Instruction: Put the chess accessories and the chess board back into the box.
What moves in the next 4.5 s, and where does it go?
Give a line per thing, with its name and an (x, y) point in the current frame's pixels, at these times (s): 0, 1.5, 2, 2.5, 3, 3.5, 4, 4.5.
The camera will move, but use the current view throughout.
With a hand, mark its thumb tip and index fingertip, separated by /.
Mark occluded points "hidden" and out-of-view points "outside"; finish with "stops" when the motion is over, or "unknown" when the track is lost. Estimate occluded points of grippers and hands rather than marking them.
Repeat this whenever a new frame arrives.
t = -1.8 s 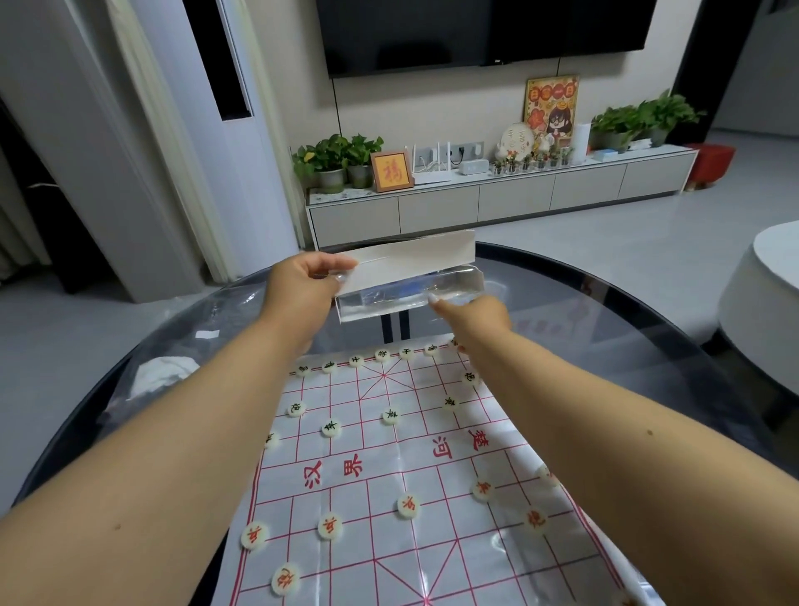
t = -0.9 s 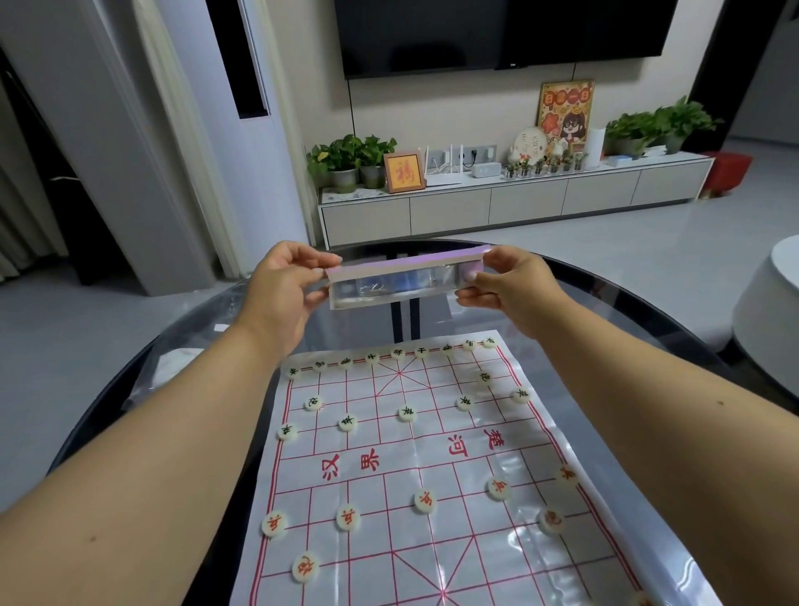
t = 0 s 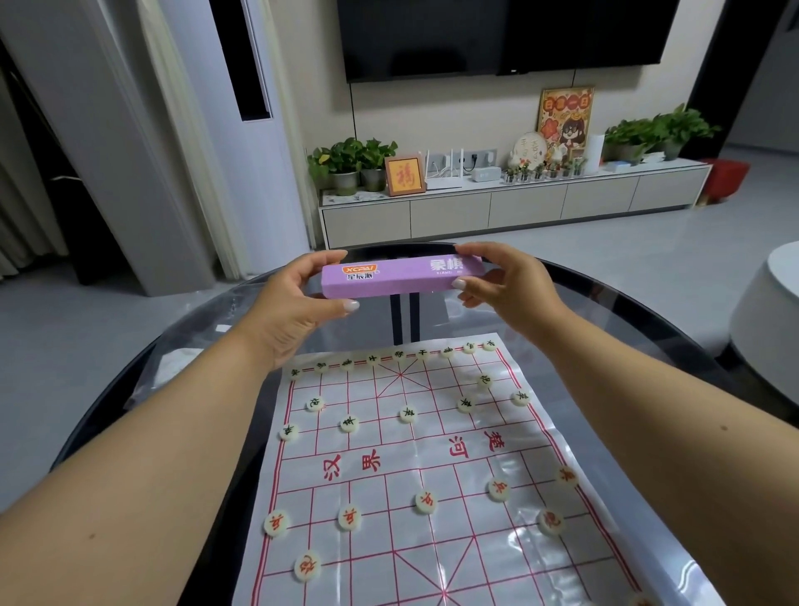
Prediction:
purple chess box: (403, 274) (404, 277) (405, 278) (403, 278) (431, 276) (548, 300) (595, 328) (605, 339)
left hand: (356, 306)/(348, 257) (356, 298)/(351, 266) (354, 300)/(350, 268) (346, 295)/(344, 275) (369, 240)/(383, 264) (512, 253)/(552, 290) (616, 294)/(653, 323) (635, 309)/(674, 344)
right hand: (456, 285)/(459, 247) (457, 280)/(459, 248) (453, 284)/(457, 259) (459, 278)/(463, 261) (509, 244)/(492, 263) (703, 267)/(636, 305) (783, 307)/(730, 352) outside/(772, 364)

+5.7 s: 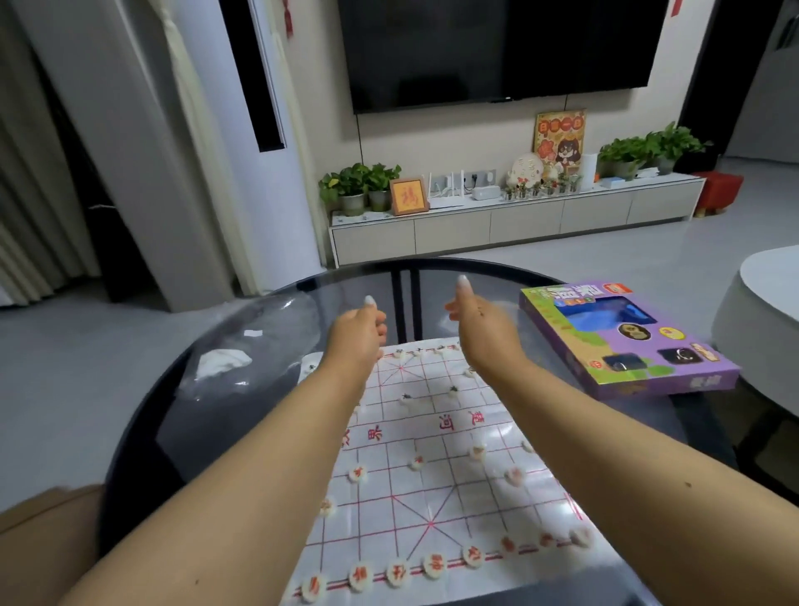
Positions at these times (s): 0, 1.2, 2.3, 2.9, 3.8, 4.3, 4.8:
clear plastic bag: (247, 344) (243, 330) (187, 352) (263, 384) (268, 318) (272, 369) (260, 314)
left hand: (366, 298)/(388, 318) (197, 325)/(191, 323) outside/(26, 285) (116, 398)/(126, 337) (174, 328)/(127, 235) (207, 400)/(169, 380) (170, 355)/(165, 284)
right hand: (463, 276)/(446, 313) (243, 346)/(255, 346) (262, 326)/(267, 273) (318, 329)/(299, 277) (246, 311)/(348, 177) (281, 341)/(288, 323) (246, 332)/(322, 220)

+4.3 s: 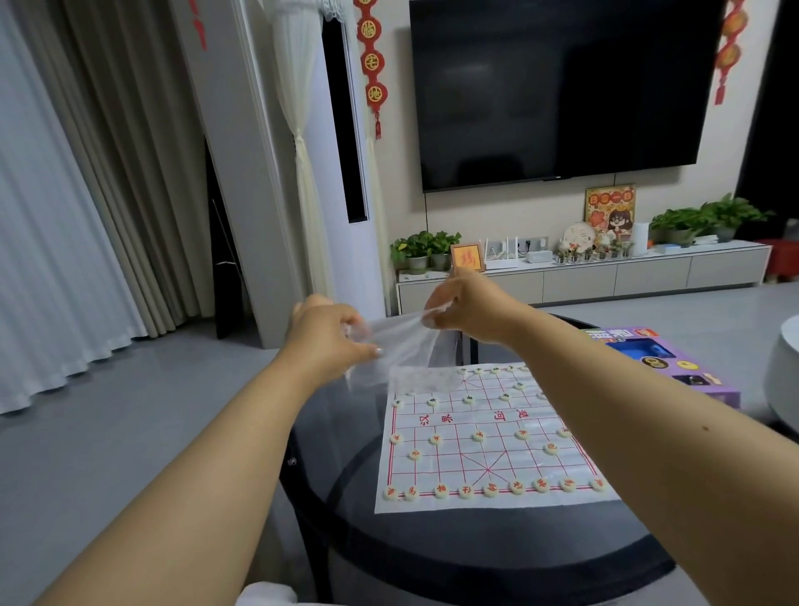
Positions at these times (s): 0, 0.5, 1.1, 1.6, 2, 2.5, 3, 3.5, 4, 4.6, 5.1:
clear plastic bag: (399, 350) (392, 321) (373, 368) (335, 394) (314, 410) (313, 409) (299, 412) (281, 418) (251, 434) (165, 497) (154, 534)
crumpled white tissue: (333, 369) (333, 369) (333, 369) (333, 369) (333, 369) (333, 369) (328, 369) (316, 380) (239, 409) (160, 475) (158, 506)
left hand: (383, 349)/(372, 336) (367, 327)/(367, 294) (367, 368)/(359, 364) (322, 412)/(319, 362) (309, 420)/(298, 386) (302, 403)/(297, 395) (279, 417)/(291, 402) (247, 396)/(276, 407) (216, 399)/(243, 413) (149, 488)/(156, 466) (125, 493)/(150, 502)
right hand: (421, 322)/(421, 316) (403, 318)/(436, 268) (376, 354)/(379, 336) (328, 377)/(337, 354) (314, 422)/(319, 396) (334, 373)/(330, 364) (325, 379)/(322, 379) (319, 387)/(325, 377) (251, 408)/(252, 405) (212, 480)/(204, 464) (206, 585)/(198, 560)

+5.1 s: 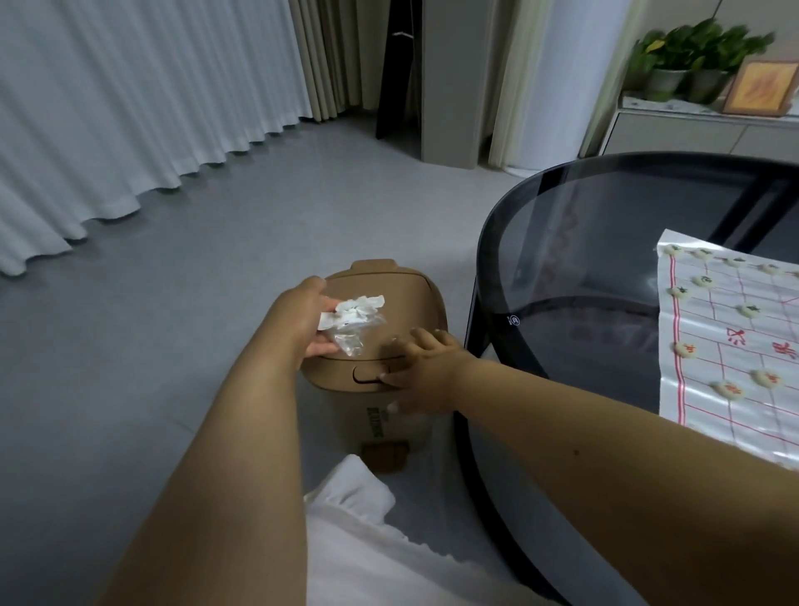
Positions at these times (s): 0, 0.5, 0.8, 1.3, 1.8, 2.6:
clear plastic bag: (350, 340) (319, 355) (362, 349) (358, 348) hidden hidden
crumpled white tissue: (353, 311) (324, 327) (354, 328) hidden hidden hidden
brown trash can lid: (377, 317) (371, 297) (368, 294) (370, 301) (372, 313) (374, 310)
left hand: (323, 284)/(347, 305) (287, 308)/(299, 321) (339, 330)/(351, 328) (329, 333)/(338, 336) (361, 331)/(358, 341) (364, 321)/(360, 330)
right hand: (389, 404)/(378, 371) (378, 351)/(375, 319) (400, 337)/(394, 279) (402, 346)/(396, 290) (391, 375)/(404, 321) (388, 341)/(398, 312)

